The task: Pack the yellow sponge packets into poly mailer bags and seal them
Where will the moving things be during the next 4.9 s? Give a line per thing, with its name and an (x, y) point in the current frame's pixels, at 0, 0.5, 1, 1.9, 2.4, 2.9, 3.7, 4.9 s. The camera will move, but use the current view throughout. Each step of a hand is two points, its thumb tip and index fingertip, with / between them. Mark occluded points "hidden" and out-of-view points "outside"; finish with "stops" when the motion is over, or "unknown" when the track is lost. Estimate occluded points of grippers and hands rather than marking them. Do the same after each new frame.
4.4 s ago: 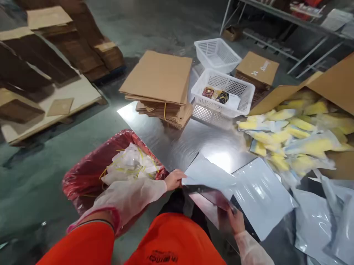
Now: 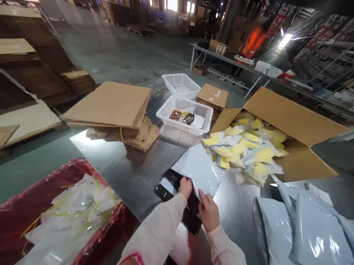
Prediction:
grey poly mailer bag: (196, 175) (197, 179) (193, 184) (194, 183) (194, 186) (193, 189) (199, 194) (197, 189)
right hand: (204, 201)/(198, 189) (201, 207)/(195, 197) (208, 211)/(214, 203) (198, 229)/(196, 232) (209, 205)/(203, 200) (209, 213)/(200, 206) (216, 230)/(213, 231) (217, 205)/(220, 202)

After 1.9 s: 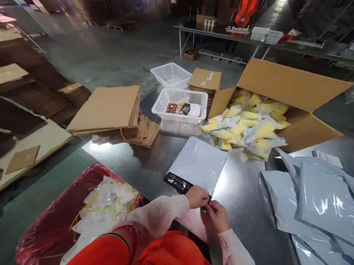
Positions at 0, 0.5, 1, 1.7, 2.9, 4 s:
grey poly mailer bag: (198, 168) (199, 171) (199, 174) (205, 177) (201, 173) (268, 203)
grey poly mailer bag: hidden hidden hidden hidden (186, 196) (197, 174)
right hand: (207, 205)/(206, 208) (215, 185)/(209, 181) (217, 191)/(207, 187) (224, 204)/(222, 206) (223, 184)/(226, 181) (206, 196)/(201, 189)

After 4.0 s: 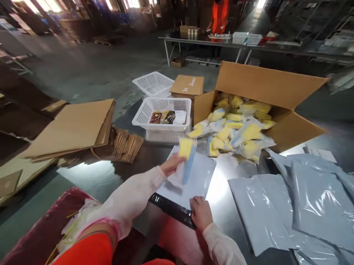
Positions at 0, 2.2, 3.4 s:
grey poly mailer bag: (185, 185) (183, 178) (186, 184)
right hand: (195, 210)/(189, 202) (190, 222)/(192, 228) (201, 216)/(197, 210)

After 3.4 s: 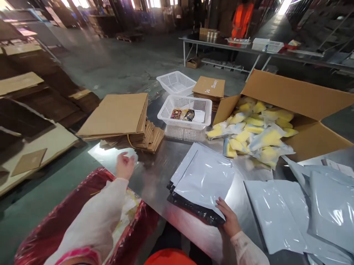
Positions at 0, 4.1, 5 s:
grey poly mailer bag: (204, 180) (270, 214) (270, 214)
grey poly mailer bag: hidden (206, 183) (200, 176)
yellow sponge packet: hidden (188, 209) (183, 218)
right hand: (218, 213)/(214, 206) outside/(316, 262) (216, 197)/(212, 193)

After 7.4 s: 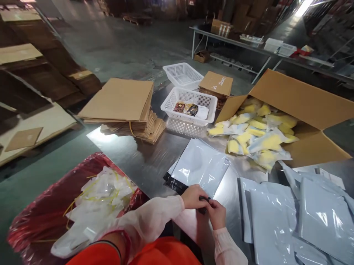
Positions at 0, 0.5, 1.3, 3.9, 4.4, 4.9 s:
grey poly mailer bag: (273, 225) (273, 225) (273, 225) (273, 225) (295, 212) (314, 216)
grey poly mailer bag: (200, 169) (201, 169) (200, 174) (304, 217) (317, 204) (317, 204)
left hand: (207, 203)/(208, 200) (205, 194)/(203, 200) unknown
right hand: (204, 200)/(205, 206) (202, 196)/(205, 205) (216, 193)/(209, 188) (345, 251)/(344, 257) (246, 208)/(251, 199) (280, 208)/(289, 205)

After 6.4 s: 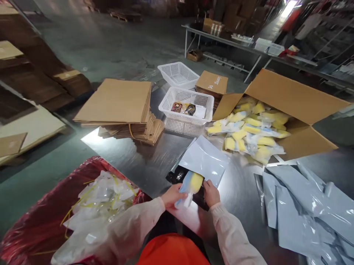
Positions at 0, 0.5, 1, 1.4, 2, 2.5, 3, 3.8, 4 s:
grey poly mailer bag: (202, 166) (204, 166) (207, 168) (208, 168) (208, 169) (209, 169) (206, 174) (206, 172) (205, 171)

